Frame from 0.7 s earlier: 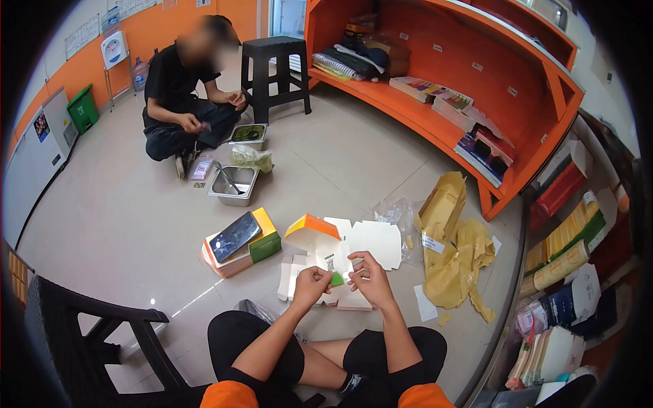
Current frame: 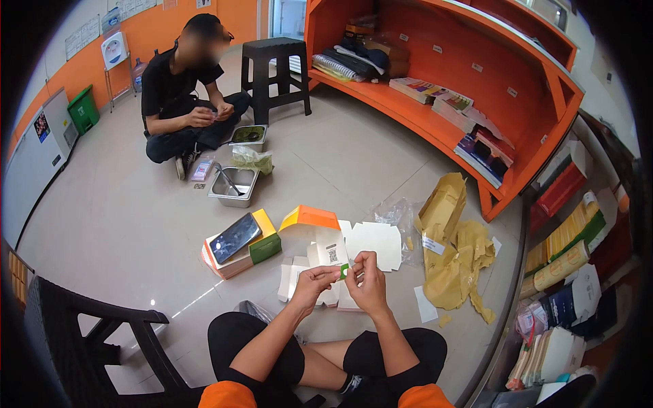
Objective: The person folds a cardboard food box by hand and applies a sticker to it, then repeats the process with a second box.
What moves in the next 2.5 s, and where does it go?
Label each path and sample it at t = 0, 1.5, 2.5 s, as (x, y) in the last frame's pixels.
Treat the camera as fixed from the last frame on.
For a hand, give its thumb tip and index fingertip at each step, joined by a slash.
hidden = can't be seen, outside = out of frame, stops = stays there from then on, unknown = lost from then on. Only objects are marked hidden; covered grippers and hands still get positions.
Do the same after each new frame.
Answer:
orange, green and white cardboard food box: (320, 243) (303, 241) (349, 292)
left hand: (338, 274)/(339, 270) (330, 267)/(328, 257) (313, 263)/(309, 255)
right hand: (348, 271)/(357, 260) (341, 269)/(342, 266) (362, 269)/(366, 264)

